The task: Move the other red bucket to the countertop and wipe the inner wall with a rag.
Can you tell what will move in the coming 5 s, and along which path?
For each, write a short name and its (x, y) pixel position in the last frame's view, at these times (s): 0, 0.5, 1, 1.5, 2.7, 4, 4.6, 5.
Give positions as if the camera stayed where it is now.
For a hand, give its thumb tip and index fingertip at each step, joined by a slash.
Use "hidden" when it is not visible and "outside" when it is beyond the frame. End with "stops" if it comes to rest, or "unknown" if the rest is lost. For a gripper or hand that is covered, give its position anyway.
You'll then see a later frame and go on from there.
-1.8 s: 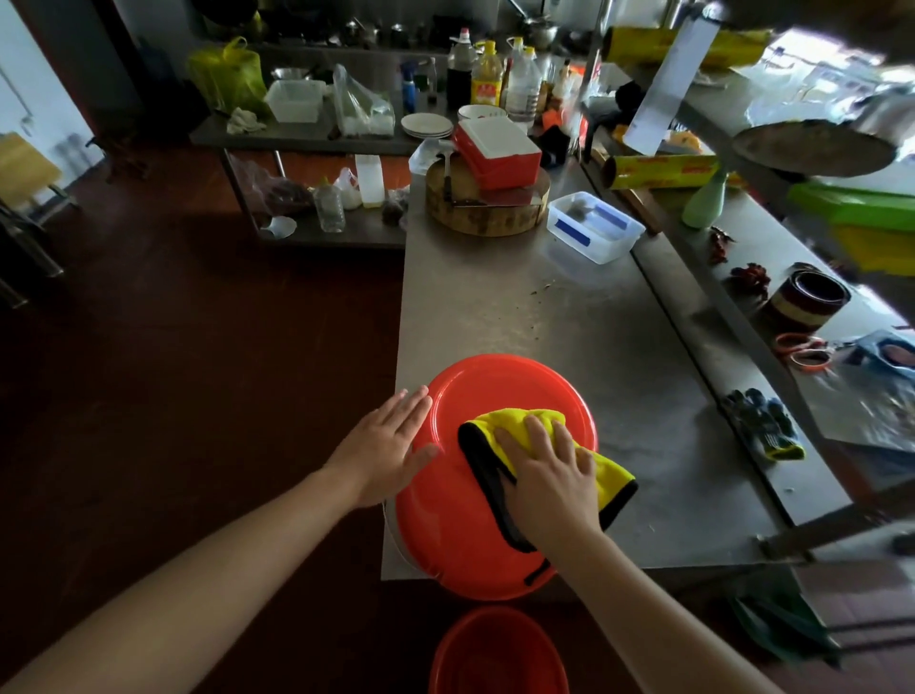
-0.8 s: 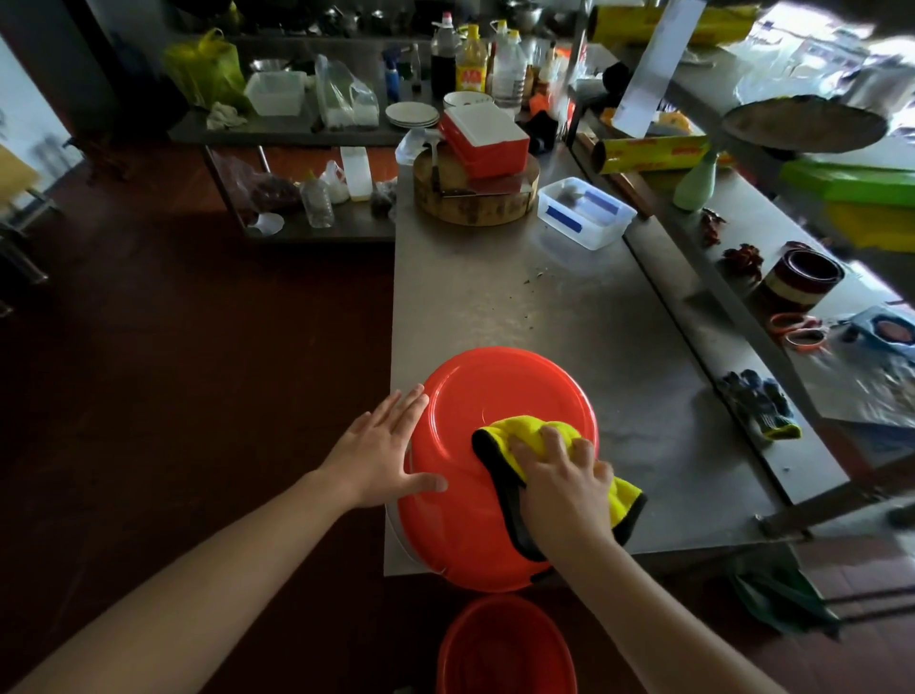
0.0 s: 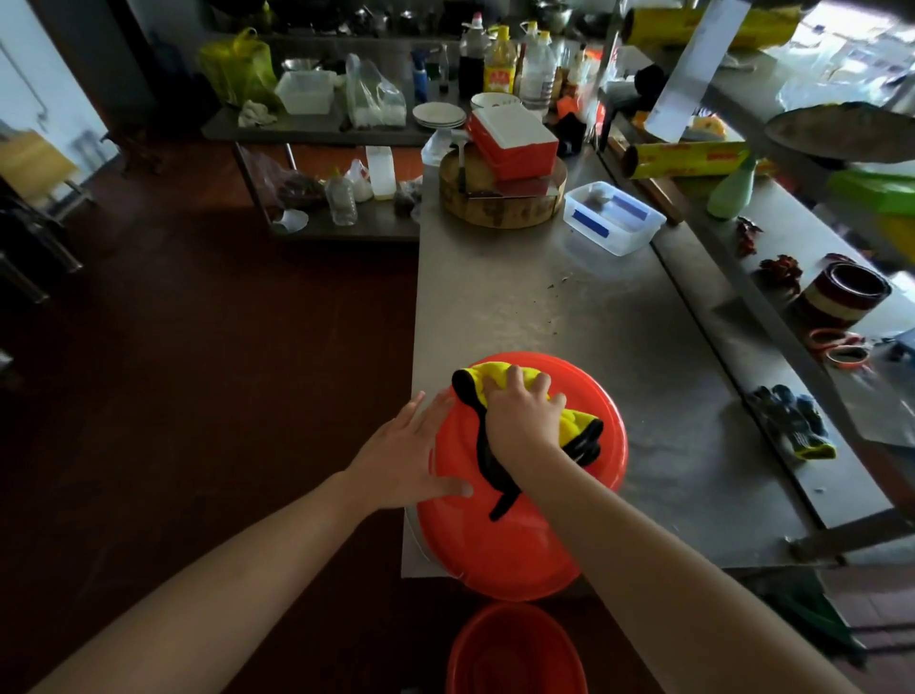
yellow rag with black trim: (523, 421) (545, 487) (542, 460) (564, 474) (580, 432) (532, 448) (634, 440) (646, 510)
right hand: (502, 409)/(494, 389) (518, 488)/(502, 443) (484, 472)/(466, 414) (500, 481)/(484, 434) (530, 403)/(526, 385) (484, 422)/(477, 394) (594, 409)/(586, 398) (591, 499)/(581, 477)

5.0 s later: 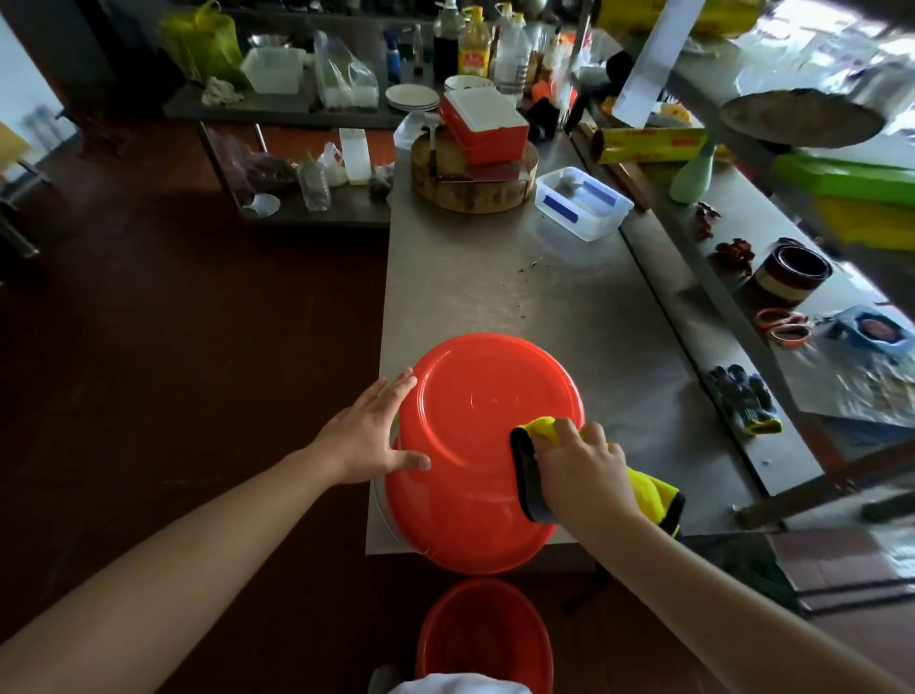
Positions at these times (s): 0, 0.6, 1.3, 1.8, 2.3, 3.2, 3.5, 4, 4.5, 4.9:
yellow rag with black trim: (592, 478) (507, 469) (477, 394) (540, 379) (584, 448) (477, 465) (483, 440) (528, 375) (519, 373) (529, 354)
left hand: (435, 466)/(412, 371) (416, 480)/(417, 384) (436, 486)/(413, 392) (449, 497)/(412, 393) (460, 489)/(422, 392) (410, 423)/(415, 393) (436, 390)/(452, 377) (514, 335)/(525, 319) (522, 315)/(523, 313) (511, 318)/(516, 291)
right hand: (541, 470)/(532, 450) (463, 489)/(442, 446) (419, 367)/(419, 357) (510, 341)/(507, 335) (571, 408)/(564, 392) (435, 447)/(434, 409) (455, 412)/(483, 379) (559, 366)/(552, 324) (540, 339)/(556, 310) (584, 291)/(576, 284)

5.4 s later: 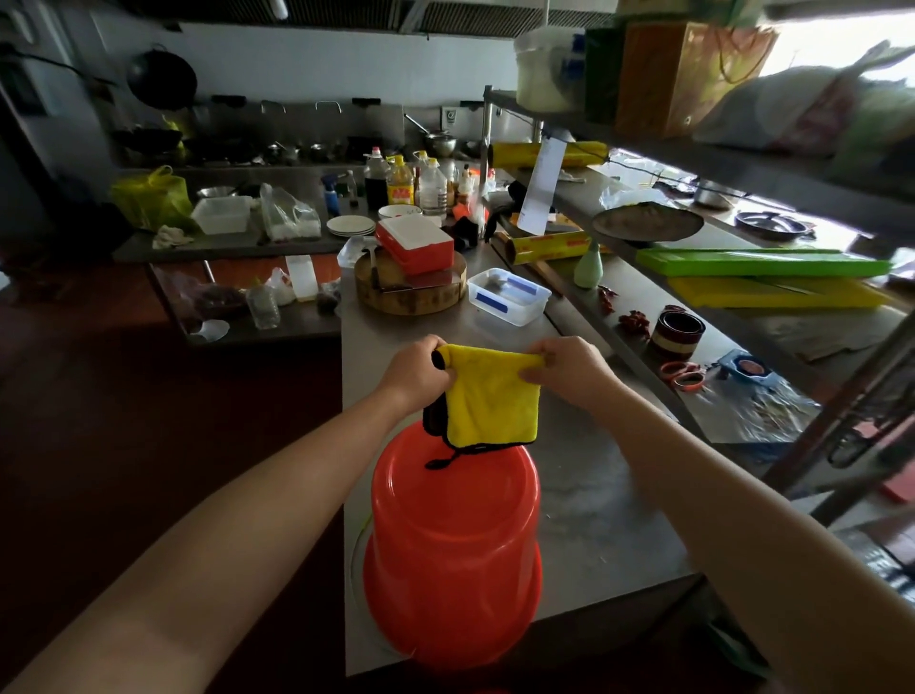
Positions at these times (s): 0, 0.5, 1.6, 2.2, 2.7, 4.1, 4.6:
red plastic bucket: (455, 541) (455, 541) (455, 541) (455, 541) (455, 541) (459, 518) (461, 580)
yellow rag with black trim: (486, 398) (577, 417) (609, 543) stops
left hand: (453, 371)/(451, 360) (557, 379)/(551, 372) (608, 613)/(603, 572) (601, 501)/(590, 470) (472, 442)/(448, 408) (408, 460)/(394, 460) (465, 534)/(427, 491)
right hand: (522, 374)/(527, 360) (628, 394)/(629, 386) (677, 587)/(654, 569) (643, 502)/(626, 480) (503, 448)/(506, 406) (506, 433)/(517, 445) (460, 527)/(475, 480)

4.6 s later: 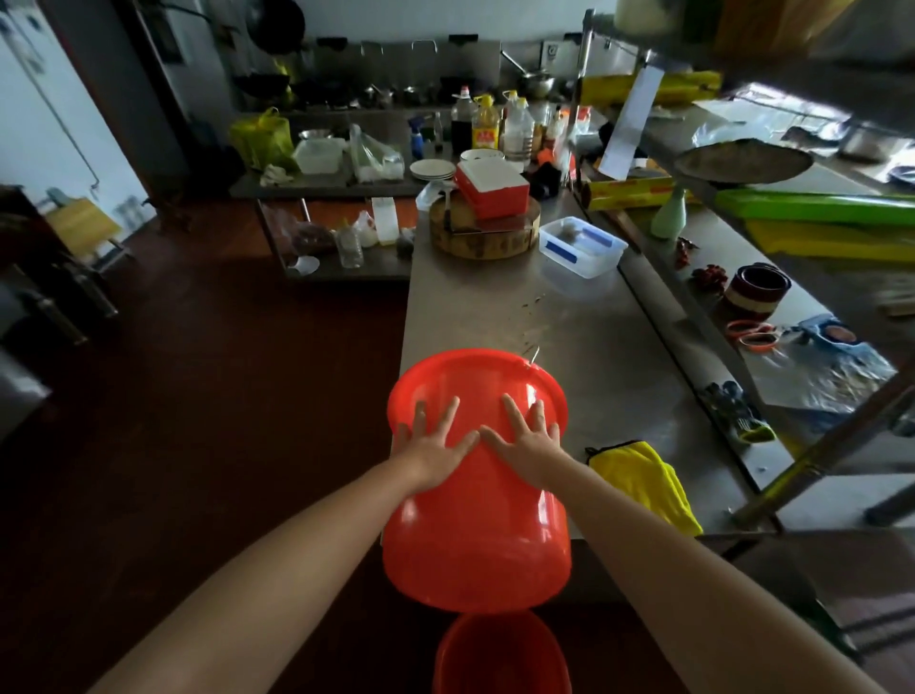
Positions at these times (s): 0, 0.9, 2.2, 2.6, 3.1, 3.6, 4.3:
red plastic bucket: (478, 479) (476, 500) outside outside outside outside (666, 680)
left hand: (480, 433)/(455, 397) (482, 447)/(475, 377) (756, 625)/(739, 605) (765, 669)/(754, 660) (730, 685)/(726, 682) (688, 682)/(688, 685) (664, 670)/(663, 672)
right hand: (478, 428)/(502, 397) (542, 368)/(550, 367) (784, 649)/(790, 660) (823, 674)/(820, 683) outside outside (708, 687)/(693, 673)

